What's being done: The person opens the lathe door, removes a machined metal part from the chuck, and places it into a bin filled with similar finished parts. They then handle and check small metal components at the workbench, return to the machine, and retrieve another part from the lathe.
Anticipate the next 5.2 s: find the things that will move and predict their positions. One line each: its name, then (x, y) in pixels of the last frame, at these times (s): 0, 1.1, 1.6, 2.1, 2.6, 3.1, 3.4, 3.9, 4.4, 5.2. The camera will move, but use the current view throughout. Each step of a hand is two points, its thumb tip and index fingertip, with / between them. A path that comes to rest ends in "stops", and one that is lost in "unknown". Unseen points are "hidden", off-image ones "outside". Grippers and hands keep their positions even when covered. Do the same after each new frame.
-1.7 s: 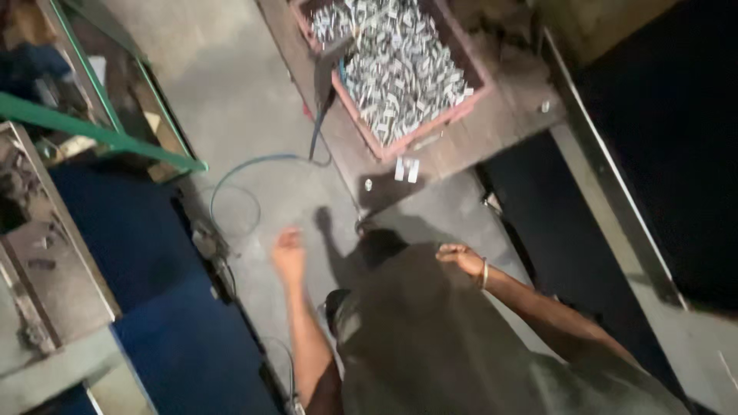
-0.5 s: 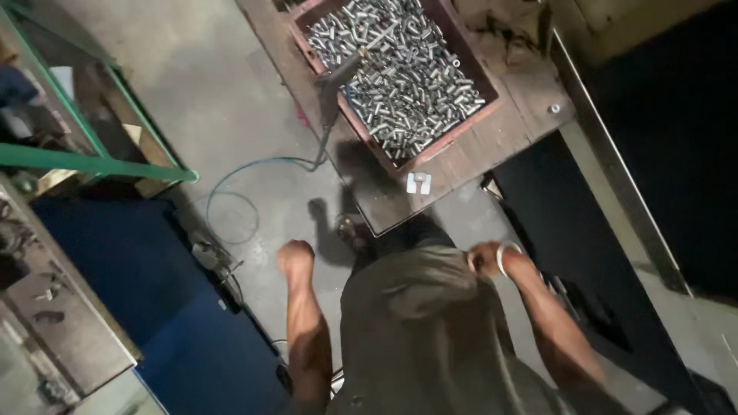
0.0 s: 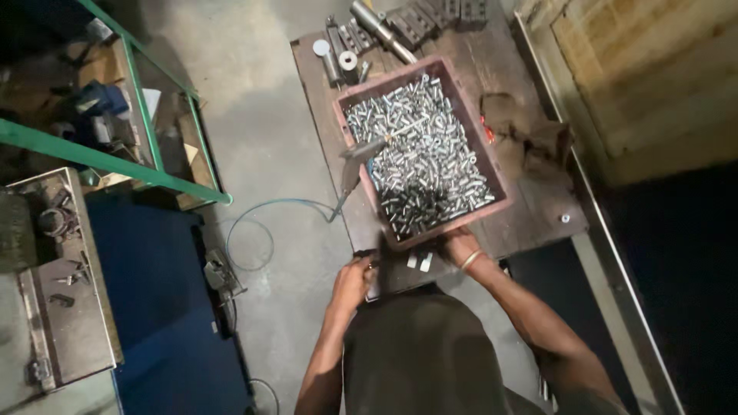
small steel bushing: (371, 266) (388, 226) (388, 225) (388, 228) (392, 229) (326, 208) (369, 220) (378, 227) (320, 227) (390, 263)
thin steel gauge rod: hidden (409, 238) (406, 243) (408, 246) (408, 245) (412, 256) (409, 247) (412, 254) (443, 265) (437, 262)
left hand: (371, 269)/(374, 256) (389, 233)/(389, 227) (387, 233)/(386, 226) (389, 229)/(388, 226) (399, 229)/(398, 234) (310, 202)/(315, 202) (353, 213)/(358, 213) (366, 218)/(372, 219) (318, 227)/(322, 227) (395, 272)/(392, 254)
right hand: (438, 242)/(432, 228) (419, 251)/(413, 235) (415, 253)/(410, 242) (412, 255)/(405, 250) (410, 247)/(402, 252) (432, 279)/(430, 260) (404, 256)/(402, 241) (404, 258)/(405, 247) (442, 261)/(440, 254) (419, 267)/(424, 267)

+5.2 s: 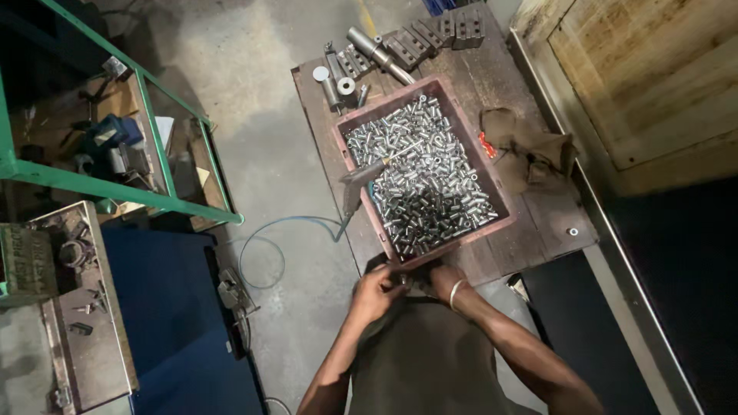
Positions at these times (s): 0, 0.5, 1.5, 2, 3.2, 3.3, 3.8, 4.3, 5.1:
small steel bushing: (573, 232) (573, 232) (573, 232) (573, 232) hidden hidden hidden (395, 249) (362, 316)
thin steel gauge rod: (444, 279) (440, 278) (457, 284) (448, 286) hidden hidden (502, 305) (492, 312) (492, 326)
flat notched snap gauge: (422, 282) (421, 284) (436, 286) (429, 285) hidden hidden (439, 278) stops
left hand: (403, 289)/(399, 271) (404, 292)/(402, 266) (398, 305)/(389, 281) (410, 307)/(401, 280) (547, 254)/(550, 248) (525, 260)/(515, 251) (376, 254)/(372, 248) (393, 261)/(391, 256) (372, 297)/(379, 291)
right hand: (429, 281)/(434, 281) (437, 292)/(439, 273) (448, 286)/(453, 272) (435, 290)/(439, 276) (494, 314)/(496, 303) (492, 307)/(492, 297) (489, 305)/(495, 298) (481, 308)/(483, 301) (490, 325)/(489, 319)

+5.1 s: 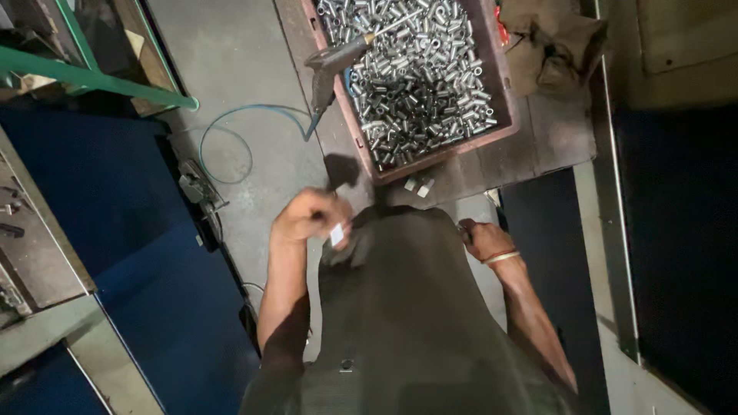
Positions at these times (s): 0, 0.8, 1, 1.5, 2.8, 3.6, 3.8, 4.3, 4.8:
small steel bushing: (337, 234) (368, 171) (376, 177) (380, 179) (395, 163) (398, 145) (399, 144) (391, 144) (235, 131)
thin steel gauge rod: (467, 234) (400, 199) (403, 200) (409, 201) (415, 169) (415, 159) (416, 157) (408, 157) (434, 190)
left hand: (349, 207)/(356, 201) (352, 168)/(361, 159) (360, 173)/(365, 162) (380, 184)/(376, 169) (391, 150)/(392, 135) (393, 133)/(395, 118) (390, 135)/(393, 120) (386, 139)/(389, 126) (236, 130)/(240, 121)
right hand: (465, 233)/(465, 226) (397, 210)/(392, 182) (398, 210)/(391, 181) (411, 209)/(405, 197) (415, 176)/(401, 176) (416, 166)/(405, 157) (415, 161)/(403, 160) (404, 152)/(395, 162) (433, 198)/(425, 204)

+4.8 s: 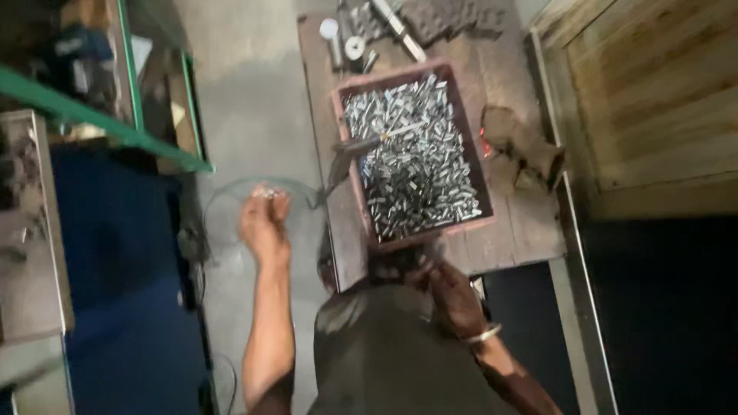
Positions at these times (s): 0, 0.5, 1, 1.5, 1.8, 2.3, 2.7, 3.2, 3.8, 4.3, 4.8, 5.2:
small steel bushing: (269, 194) (348, 215) (347, 224) (348, 231) (306, 218) (349, 256) (360, 251) (386, 262) (387, 248) (389, 252) stops
thin steel gauge rod: (429, 265) (388, 264) (385, 260) (379, 260) (417, 295) hidden hidden hidden hidden hidden hidden hidden
left hand: (262, 195)/(267, 189) (336, 212)/(346, 204) (339, 221)/(346, 211) (339, 225)/(344, 218) (301, 220)/(303, 217) (349, 257)/(349, 245) (364, 259)/(364, 244) (384, 268)/(387, 245) (389, 260)/(389, 233) (389, 265)/(390, 237) (389, 269)/(393, 241) (378, 262)/(382, 237)
right hand: (427, 272)/(420, 277) (380, 271)/(380, 253) (373, 261)/(372, 247) (368, 258)/(367, 249) (406, 297)/(403, 281) (411, 271)/(403, 261) (414, 262)/(415, 254) (404, 269)/(409, 251) (409, 265)/(410, 251) (410, 267)/(410, 251) (413, 270)/(411, 253) (416, 263)/(418, 251)

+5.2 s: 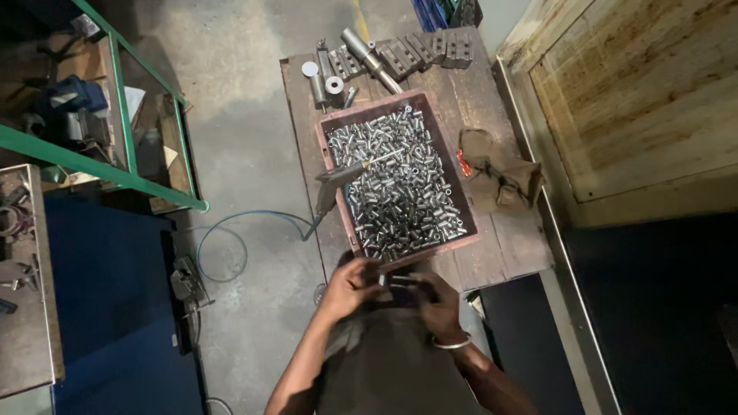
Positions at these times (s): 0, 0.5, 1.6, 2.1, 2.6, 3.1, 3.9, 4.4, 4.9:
small steel bushing: (382, 280) (354, 261) (352, 313) (241, 340) (162, 327) (40, 210) outside outside outside
left hand: (373, 288)/(376, 261) (354, 264)/(353, 253) (345, 323)/(337, 305) (228, 366)/(219, 341) (146, 336)/(142, 318) (37, 212)/(19, 204) (86, 179)/(84, 175) (102, 188)/(99, 185) (106, 184)/(103, 181)
right hand: (411, 286)/(412, 274) (399, 273)/(401, 262) (359, 301)/(356, 304) (257, 337)/(253, 331) (178, 321)/(171, 309) (11, 112)/(10, 106) outside outside outside

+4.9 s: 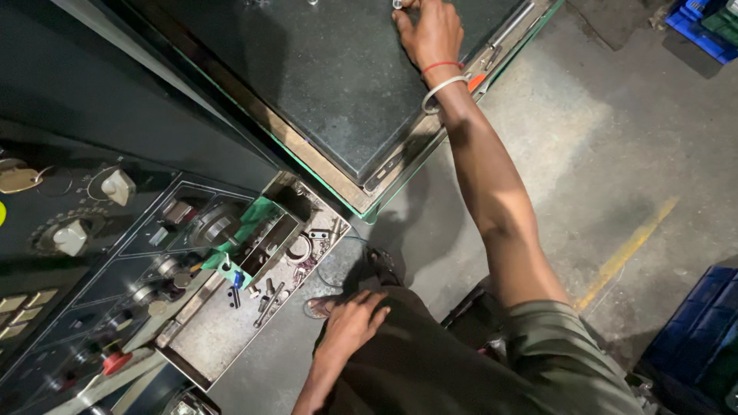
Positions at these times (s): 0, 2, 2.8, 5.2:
small steel bushing: (398, 3) hidden outside outside
left hand: (385, 310)/(383, 294) (370, 327)/(370, 314) outside unknown
right hand: (396, 14)/(406, 5) (408, 229)/(408, 219) outside outside

